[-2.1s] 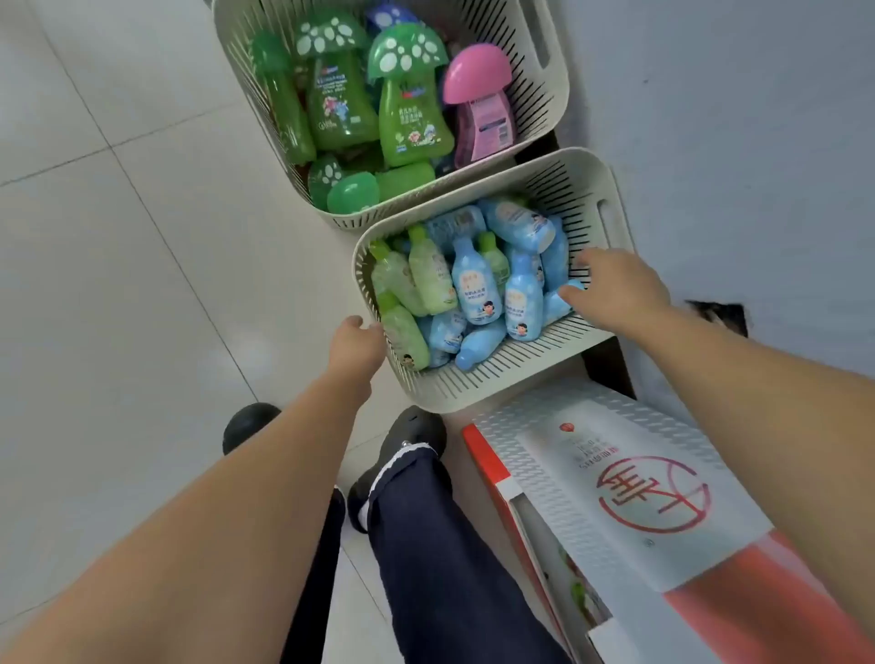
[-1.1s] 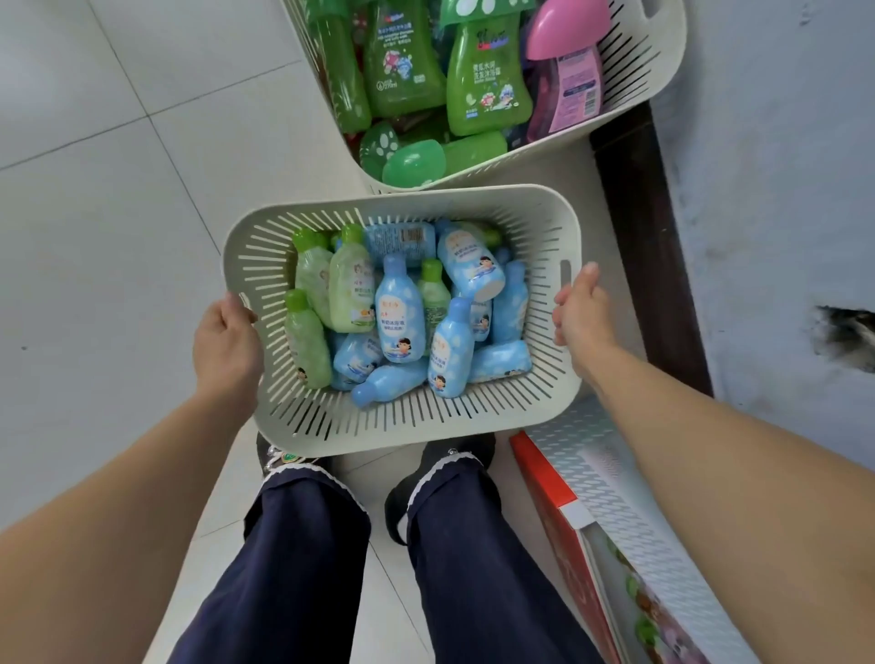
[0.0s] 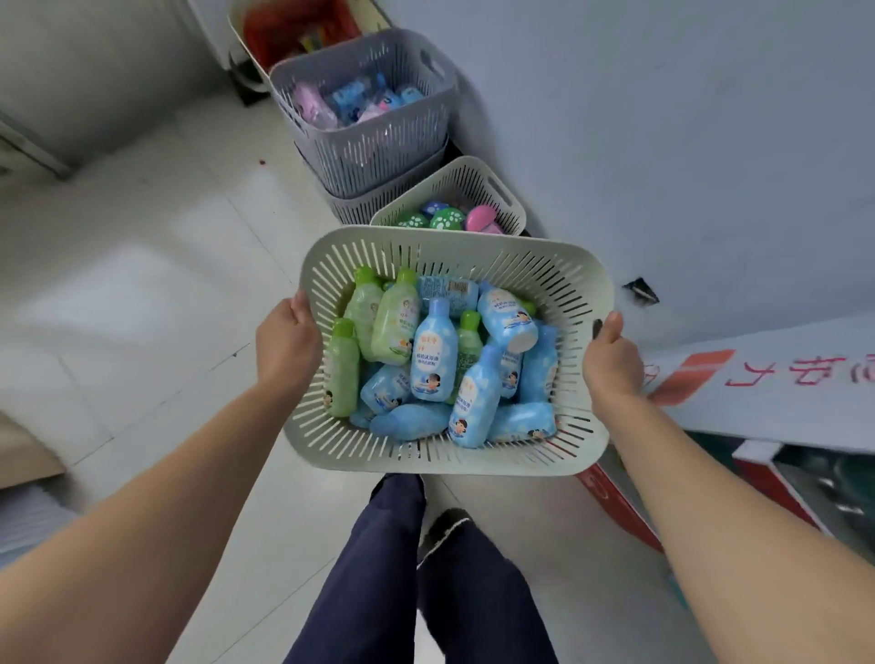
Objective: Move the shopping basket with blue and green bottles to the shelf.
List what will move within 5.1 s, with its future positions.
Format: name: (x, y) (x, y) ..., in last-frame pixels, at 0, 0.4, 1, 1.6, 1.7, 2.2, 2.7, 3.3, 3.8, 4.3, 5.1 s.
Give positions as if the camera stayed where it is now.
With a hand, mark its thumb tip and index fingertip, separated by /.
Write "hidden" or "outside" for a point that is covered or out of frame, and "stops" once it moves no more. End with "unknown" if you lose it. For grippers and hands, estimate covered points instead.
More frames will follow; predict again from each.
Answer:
pale basket of blue and green bottles: (448, 352) (468, 475) outside outside outside outside outside outside outside outside outside
left hand: (294, 287)/(308, 322) (264, 343)/(285, 379) (582, 651)/(530, 644) outside outside outside outside outside outside outside outside
right hand: (619, 310)/(594, 340) (757, 513)/(699, 518) outside outside outside outside outside outside outside outside outside

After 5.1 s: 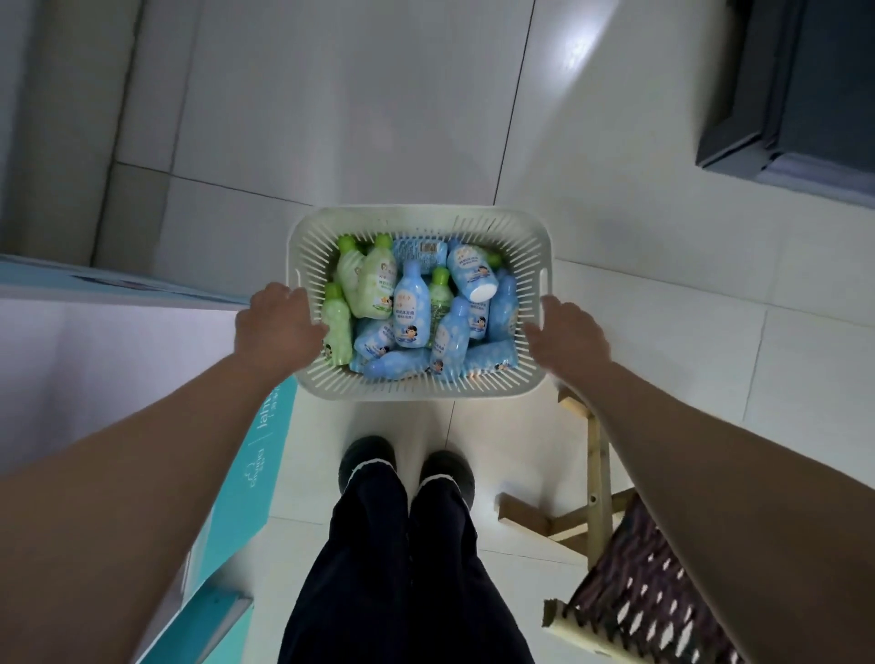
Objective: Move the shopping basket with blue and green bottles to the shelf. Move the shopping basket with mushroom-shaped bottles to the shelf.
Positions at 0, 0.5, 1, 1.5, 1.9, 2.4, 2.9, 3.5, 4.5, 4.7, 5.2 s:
left hand: (326, 322)/(298, 301) (255, 437)/(223, 383) unknown
right hand: (529, 317)/(543, 307) (614, 428)/(606, 373) unknown

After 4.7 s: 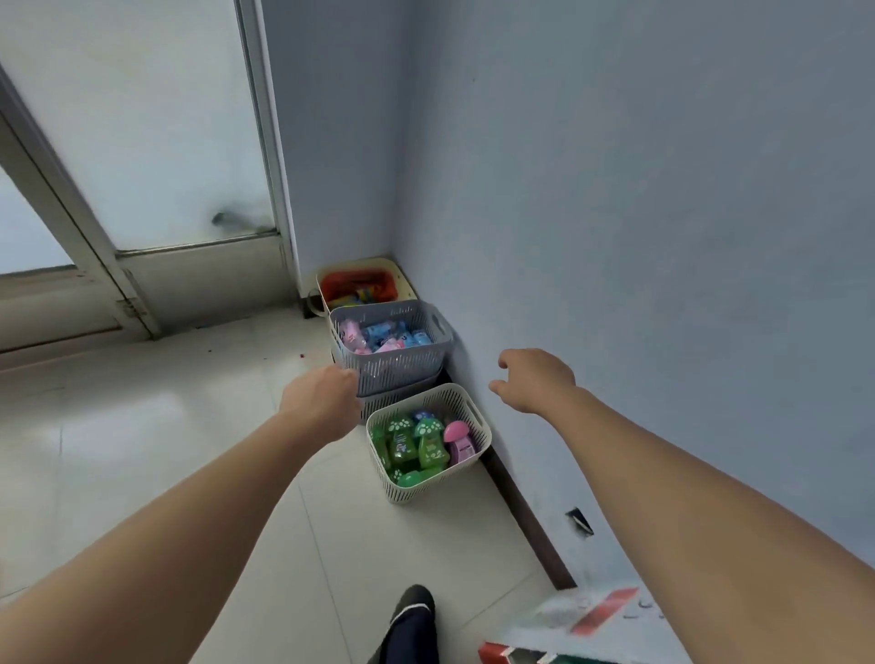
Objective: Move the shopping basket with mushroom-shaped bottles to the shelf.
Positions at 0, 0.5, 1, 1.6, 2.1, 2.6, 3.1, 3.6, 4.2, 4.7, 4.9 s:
pale basket of mushroom-shaped bottles: (428, 441) (428, 441) (428, 441) (426, 443) (418, 440) (417, 441) (433, 427) (435, 436) (407, 582) outside outside
left hand: (361, 391)/(351, 382) (378, 380)/(370, 376) (380, 423)/(373, 420) (370, 441)/(380, 454) (359, 426)/(370, 437) (357, 411)/(363, 428) (373, 361)/(372, 384) (380, 336)/(373, 363) (421, 423)/(397, 447) outside outside
right hand: (495, 377)/(505, 363) (463, 352)/(470, 347) (458, 387)/(466, 386) (465, 409)/(475, 403) (472, 402)/(470, 417) (477, 405)/(475, 427) (519, 406)/(513, 427) (549, 455)/(529, 486) outside outside unknown

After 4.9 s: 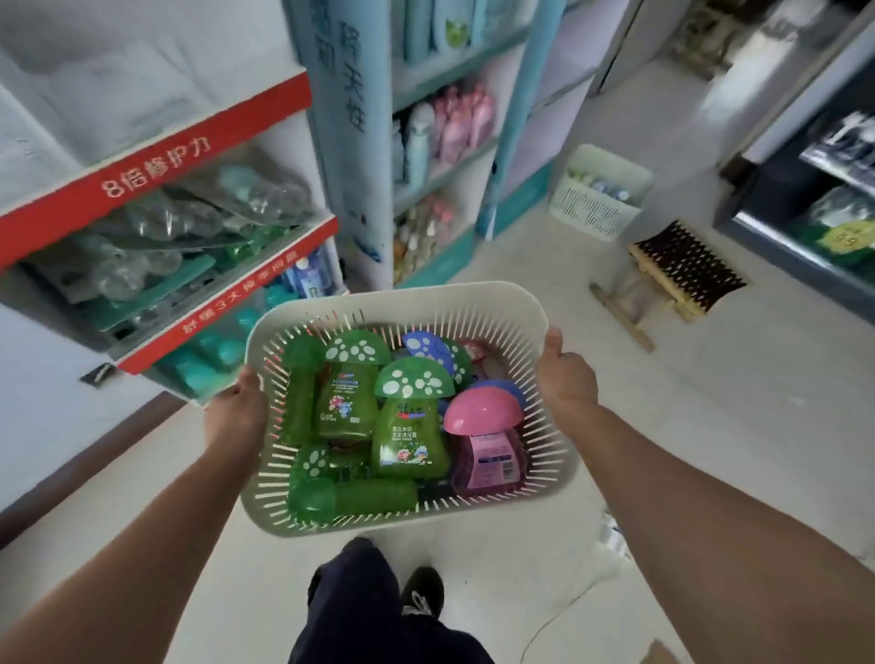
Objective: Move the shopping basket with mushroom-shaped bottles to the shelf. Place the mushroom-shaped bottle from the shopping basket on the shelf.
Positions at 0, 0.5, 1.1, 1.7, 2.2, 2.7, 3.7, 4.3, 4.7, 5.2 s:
pale basket of mushroom-shaped bottles: (409, 409) (548, 241) (617, 138) (624, 100) (600, 112) (578, 143) (545, 222) (548, 222) (554, 212) (554, 212)
pink mushroom-shaped bottle: (485, 440) (485, 440) (485, 440) (485, 440) (485, 440) (485, 440) (485, 440) (485, 440) (485, 440) (556, 225)
green mushroom-shaped bottle: (410, 418) (410, 418) (410, 418) (410, 418) (410, 418) (410, 418) (410, 418) (410, 418) (410, 418) (544, 236)
left hand: (243, 359)/(259, 394) (433, 191)/(429, 234) (521, 120)/(514, 157) (542, 112)/(546, 143) (529, 139)/(533, 164) (528, 180)/(531, 200) (508, 253)/(510, 267) (522, 245)/(514, 259) (538, 226)/(524, 228) (539, 228)/(521, 220)
right hand: (556, 326)/(548, 371) (668, 201)/(652, 244) (690, 101)/(679, 136) (658, 59)/(654, 93) (621, 68)/(622, 100) (582, 102)/(580, 129) (544, 186)/(546, 202) (539, 199)/(540, 202) (548, 208)/(538, 208) (552, 227)/(536, 223)

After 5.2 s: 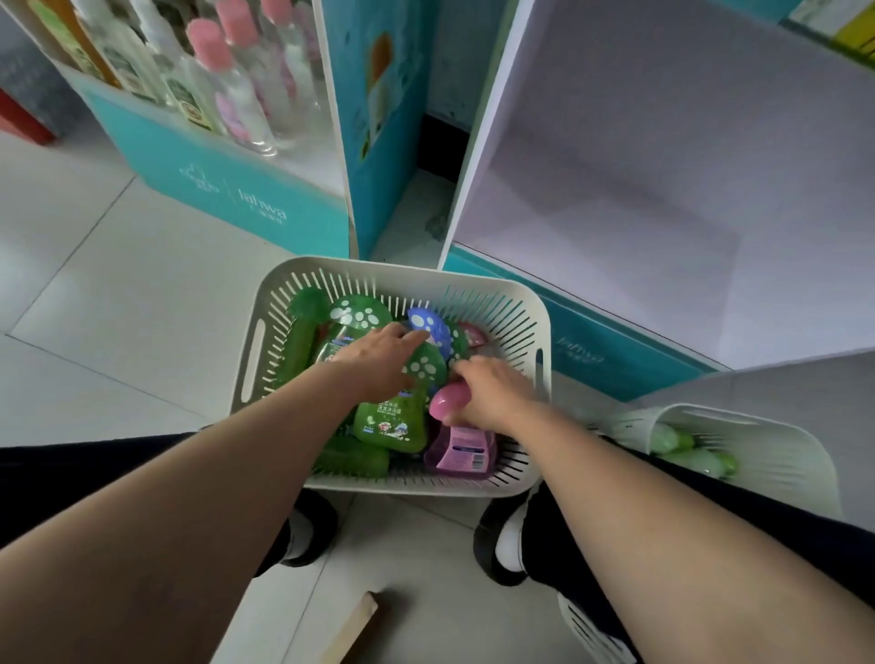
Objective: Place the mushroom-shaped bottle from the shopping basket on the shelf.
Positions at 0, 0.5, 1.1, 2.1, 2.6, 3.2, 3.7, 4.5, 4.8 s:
pink mushroom-shaped bottle: (461, 431) (434, 417) (402, 444) (660, 214) hidden outside outside outside outside
green mushroom-shaped bottle: (401, 401) (385, 398) (365, 385) (412, 217) hidden hidden hidden outside outside
left hand: (416, 379)/(428, 323) (411, 389)/(410, 338) (378, 374)/(376, 325) (429, 204)/(419, 59) unknown
right hand: (439, 416)/(450, 371) (457, 392)/(442, 382) (410, 472)/(397, 414) (688, 223)/(721, 87) unknown

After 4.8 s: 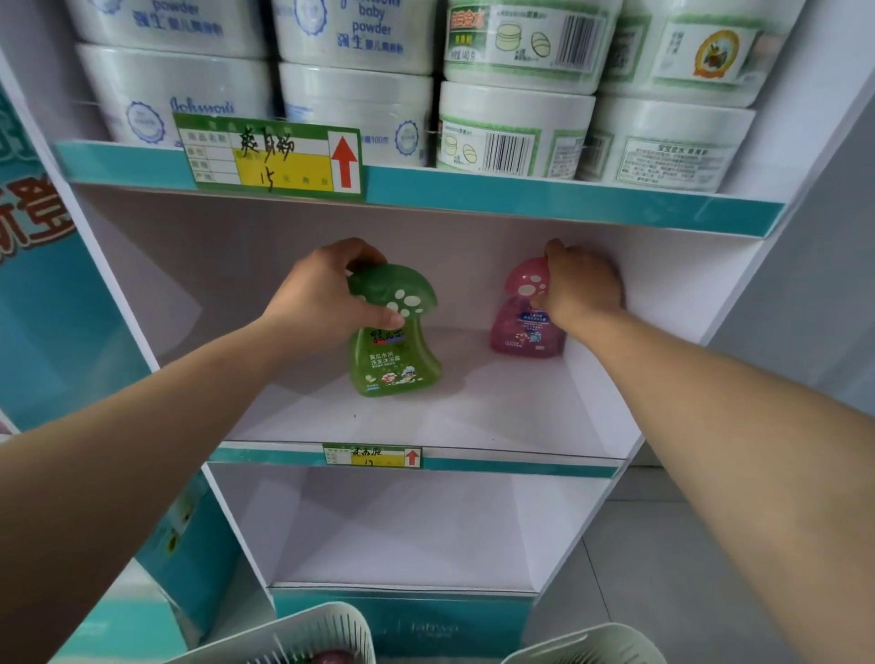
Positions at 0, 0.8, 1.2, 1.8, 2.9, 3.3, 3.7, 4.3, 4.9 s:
green mushroom-shaped bottle: (392, 330) (389, 327) (387, 338) (425, 313) (448, 293) (456, 291) stops
left hand: (404, 321)/(388, 268) (402, 318)/(385, 265) (402, 329)/(387, 278) (446, 308)/(437, 259) (470, 283)/(459, 238) (421, 317)/(411, 260) (321, 406)/(305, 362) outside/(101, 645) outside
right hand: (534, 297)/(553, 260) (535, 289)/(550, 254) (554, 284)/(555, 253) (511, 380)/(513, 377) (501, 385)/(506, 378) (487, 396)/(494, 386) (393, 439)/(403, 408) (231, 657)/(243, 625) outside

